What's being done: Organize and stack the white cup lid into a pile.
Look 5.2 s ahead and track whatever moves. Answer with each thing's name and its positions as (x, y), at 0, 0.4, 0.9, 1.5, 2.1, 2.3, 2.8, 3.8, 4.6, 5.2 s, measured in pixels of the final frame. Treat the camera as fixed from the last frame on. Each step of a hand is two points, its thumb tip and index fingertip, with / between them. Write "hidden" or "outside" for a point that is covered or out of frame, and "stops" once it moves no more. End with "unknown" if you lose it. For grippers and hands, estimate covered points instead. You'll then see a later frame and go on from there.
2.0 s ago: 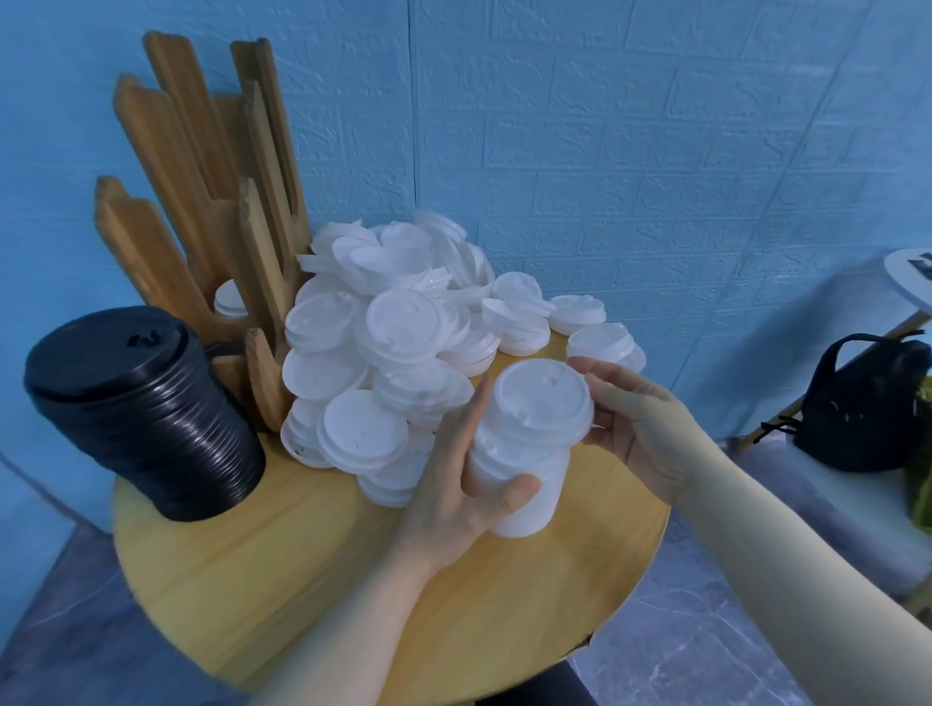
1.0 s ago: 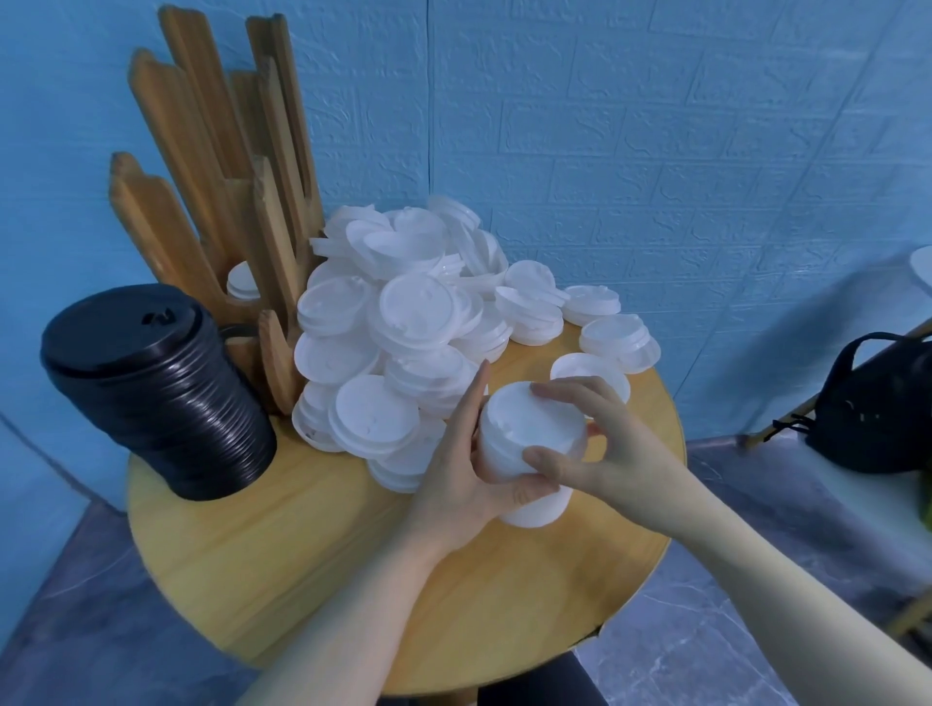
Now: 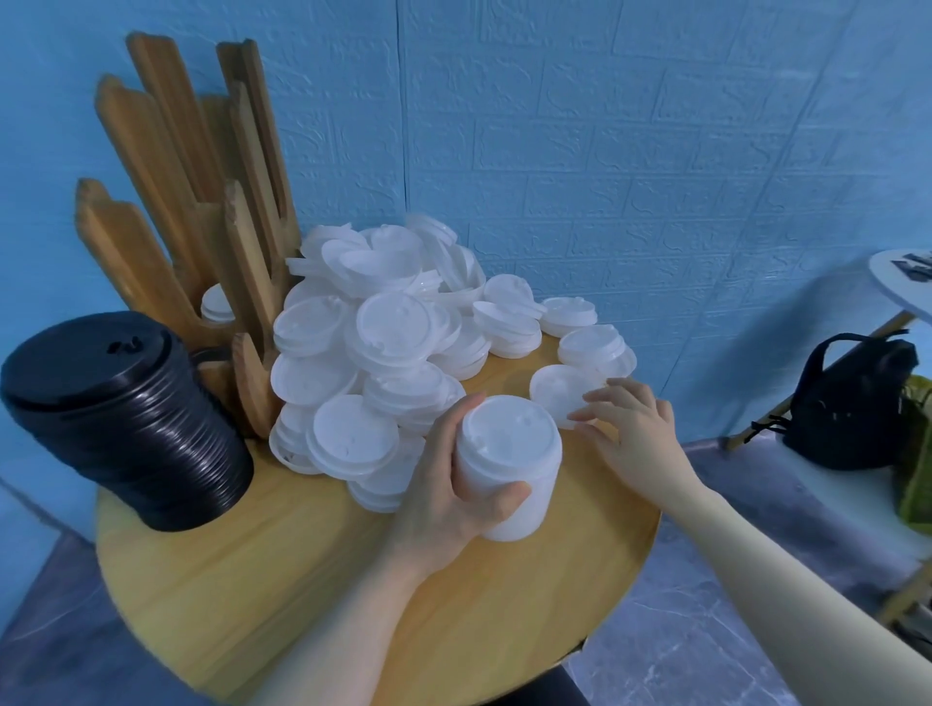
white cup lid: (565, 393) (571, 402) (575, 391) (564, 372) (522, 420) (501, 428) (499, 435) (515, 424) hidden hidden
white cup lid: hidden hidden (568, 434) (568, 434) (568, 434) (568, 434) (568, 434) (599, 395) (515, 409) (499, 426)
left hand: (530, 490)/(487, 397) (529, 493)/(487, 396) (530, 490)/(486, 394) (533, 491)/(487, 394) (533, 484)/(496, 385) (538, 488)/(479, 372) (543, 497)/(489, 380) (520, 473)/(479, 386) (524, 470)/(484, 378) (532, 483)/(476, 376)
right hand: (580, 425)/(573, 416) (579, 431)/(580, 432) (593, 400)/(597, 405) (605, 369)/(597, 359) (524, 441)/(528, 374) (501, 450)/(505, 380) (505, 466)/(496, 410) (627, 403)/(622, 401) (537, 416)/(536, 381) (511, 465)/(499, 393)

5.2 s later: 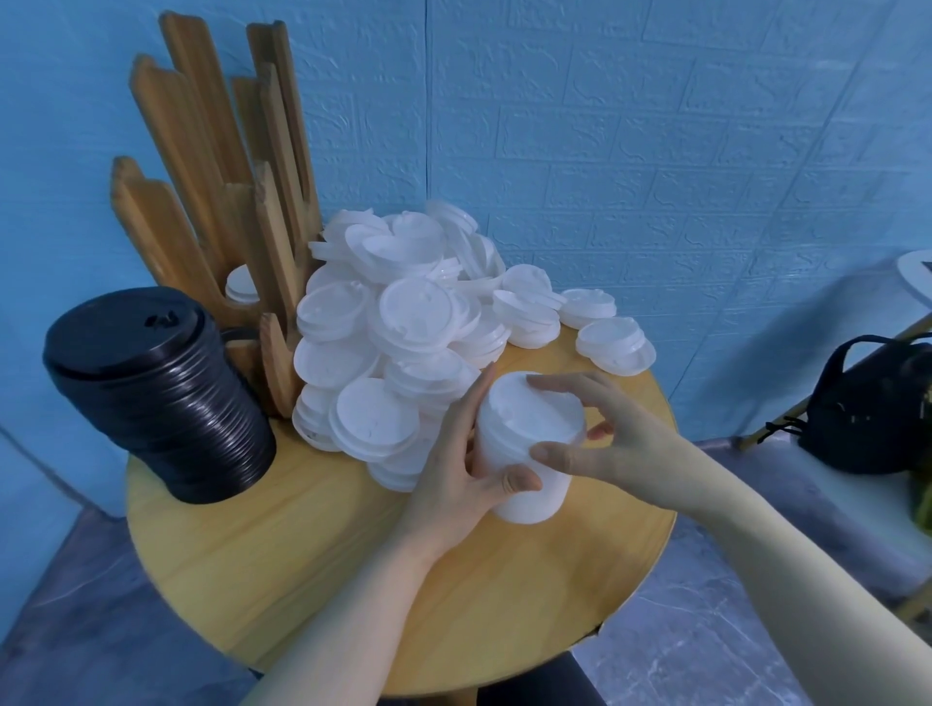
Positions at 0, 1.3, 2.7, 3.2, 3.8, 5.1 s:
stack of white cup lids: (529, 457) (529, 462) (561, 374) (562, 365) (558, 389) (552, 387)
white cup lid: (534, 406) (536, 413) (566, 340) (567, 333) hidden hidden
white cup lid: (610, 336) (610, 336) (610, 336) (613, 327) (571, 331) (554, 332)
left hand: (556, 468)/(500, 362) (547, 470)/(509, 378) (591, 384)/(538, 318) (596, 382)/(546, 313) (597, 389)/(545, 309) (594, 391)/(531, 311)
right hand: (534, 450)/(522, 379) (548, 438)/(526, 395) (616, 336)/(642, 291) (593, 339)/(632, 295) (564, 339)/(559, 325) (539, 355)/(555, 354)

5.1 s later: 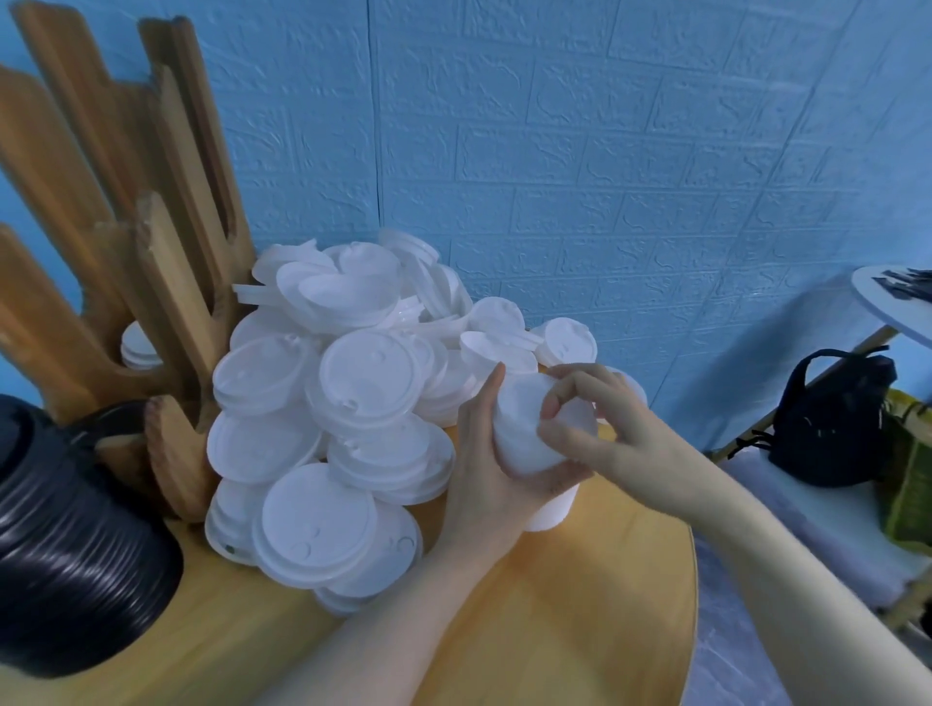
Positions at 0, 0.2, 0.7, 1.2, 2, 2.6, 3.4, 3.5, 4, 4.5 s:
stack of white cup lids: (540, 463) (542, 463) (540, 449) (543, 449) (544, 462) (539, 458) (540, 457) (540, 454) (543, 446) (543, 444)
white cup lid: (626, 386) (626, 386) (626, 386) (622, 405) (568, 392) (544, 400) stops
left hand: (592, 468)/(509, 367) (591, 468)/(510, 370) (580, 461)/(517, 375) (579, 463)/(520, 372) (580, 463)/(529, 364) (587, 466)/(495, 349) (580, 429)/(504, 352) (583, 430)/(516, 354) (574, 437)/(527, 373) (574, 441)/(529, 375)
right hand: (525, 432)/(544, 426) (548, 438)/(555, 410) (606, 417)/(602, 386) (638, 413)/(628, 416) (588, 370)/(572, 371) (557, 443)/(537, 364) (560, 415)/(530, 382) (560, 405)/(528, 385) (558, 369)/(586, 311) (570, 373)/(596, 322)

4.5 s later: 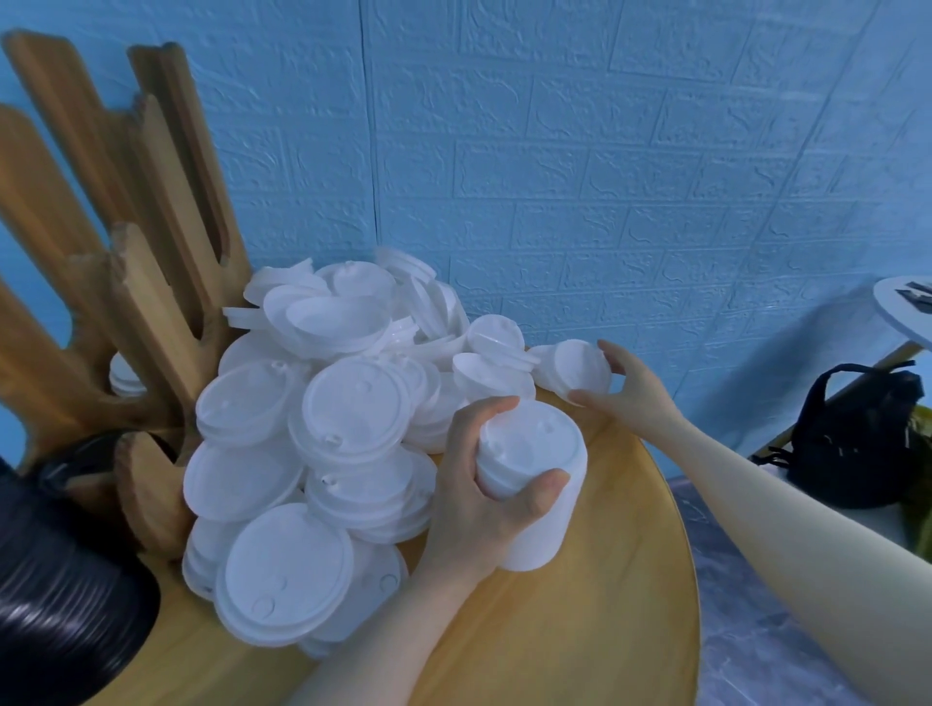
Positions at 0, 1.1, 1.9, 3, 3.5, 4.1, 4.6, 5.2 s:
stack of white cup lids: (532, 482) (531, 488) (530, 495) (528, 501) (528, 499) (526, 473) stops
white cup lid: (580, 368) (598, 463) (570, 409) (532, 431) (530, 437) (525, 426) stops
white cup lid: (543, 367) (543, 367) (543, 367) (543, 367) (543, 367) (543, 367) (558, 362) (614, 360)
left hand: (563, 480)/(519, 405) (565, 483)/(508, 385) (577, 488)/(511, 382) (591, 512)/(474, 374) (569, 495)/(507, 397) (557, 473)/(498, 383) (561, 469)/(501, 381) (560, 477)/(507, 386)
right hand: (570, 395)/(599, 342) (581, 480)/(577, 408) (563, 467)/(566, 357) (513, 457)/(528, 396) (540, 463)/(522, 405) (583, 390)/(594, 340) (557, 388)/(561, 365) (628, 372)/(631, 382)

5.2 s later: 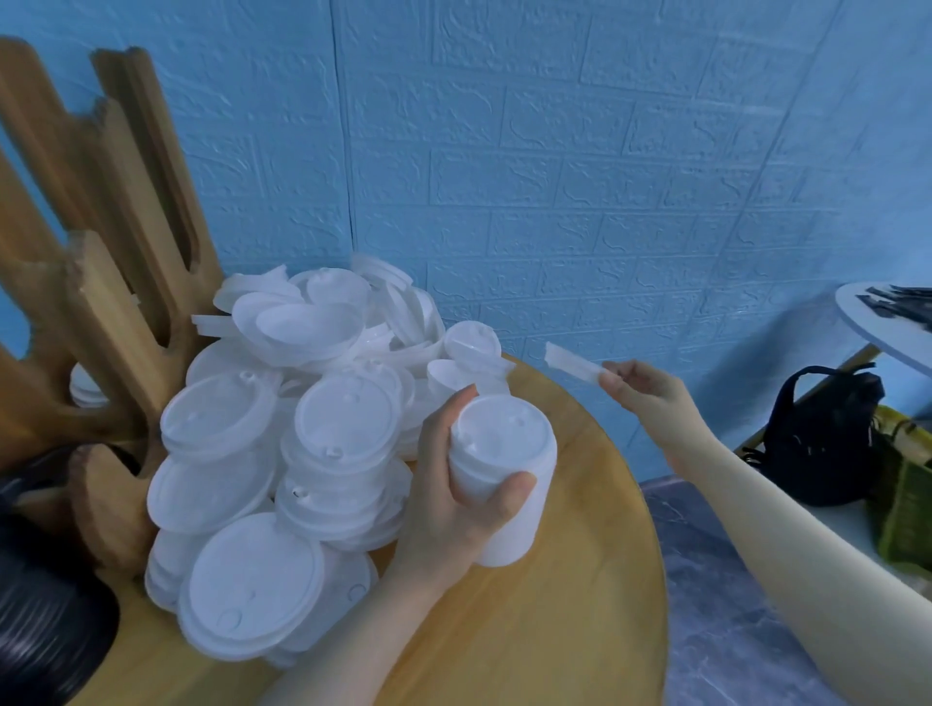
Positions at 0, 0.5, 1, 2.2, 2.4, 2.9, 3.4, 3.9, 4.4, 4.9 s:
stack of white cup lids: (502, 477) (511, 507) (507, 521) (507, 514) (508, 505) (510, 498) (510, 498) (507, 521) stops
white cup lid: (502, 431) (507, 452) hidden hidden hidden hidden hidden hidden hidden hidden
white cup lid: (577, 365) (580, 420) (503, 482) (484, 488) (491, 479) (468, 444) (469, 463) (461, 520) hidden hidden
white cup lid: (482, 358) (482, 358) (482, 358) (482, 358) (482, 358) (472, 353) (493, 330) (561, 411) (532, 433) (518, 444)
left hand: (529, 481)/(478, 392) (541, 504)/(482, 389) (538, 503)/(493, 402) (546, 515)/(483, 404) (540, 510)/(483, 407) (546, 505)/(488, 403) (540, 506)/(486, 405) (546, 512)/(479, 380) (544, 511)/(497, 399) (547, 515)/(485, 391)
right hand: (599, 377)/(601, 386) (605, 354)/(570, 369) (515, 411)/(528, 419) (532, 504)/(495, 469) (560, 425)/(538, 398) (482, 360)/(480, 344) (512, 326)/(508, 329) (587, 397)/(575, 397) (507, 438)/(516, 421) (534, 481)/(492, 395)

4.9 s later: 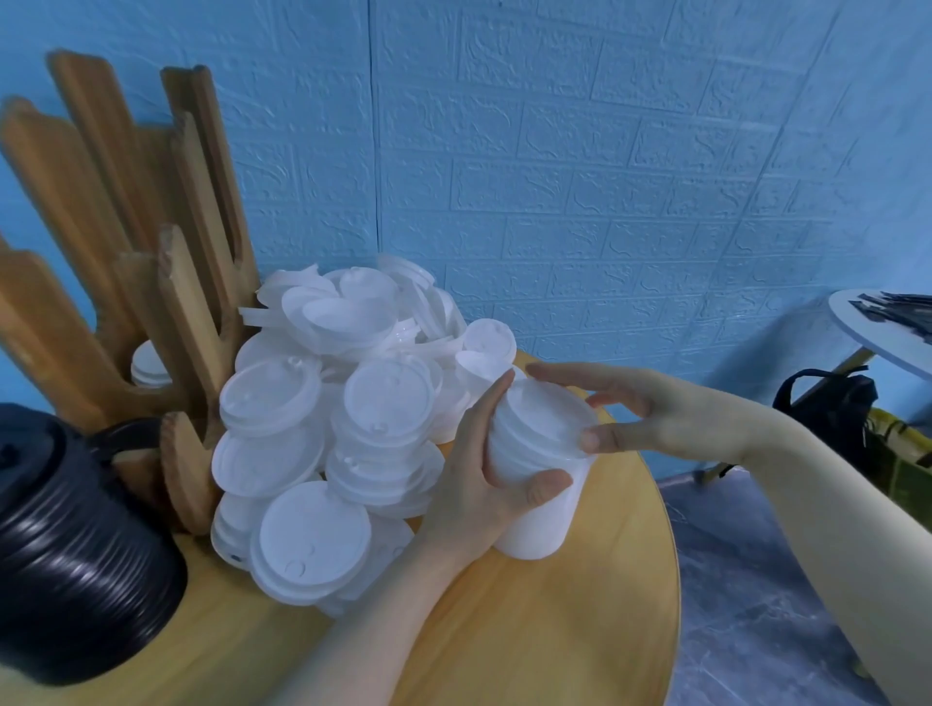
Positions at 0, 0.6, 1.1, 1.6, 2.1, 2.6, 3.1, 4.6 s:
white cup lid: (549, 416) (547, 423) (540, 424) (533, 429) (532, 435) (531, 434) (533, 435) hidden
white cup lid: (484, 367) (484, 367) (484, 367) (484, 367) (492, 381) (524, 332) (557, 376) (544, 420)
left hand: (575, 478)/(518, 372) (576, 487)/(502, 372) (580, 485)/(513, 372) (550, 460)/(512, 392) (545, 461)/(509, 399) (545, 466)/(510, 400) (550, 456)/(499, 363) (573, 467)/(508, 377)
right hand: (565, 446)/(523, 376) (565, 462)/(527, 403) (546, 463)/(510, 401) (585, 390)/(546, 379) (493, 399)/(492, 379) (557, 329)/(551, 332) (605, 393)/(590, 336) (550, 462)/(552, 378)

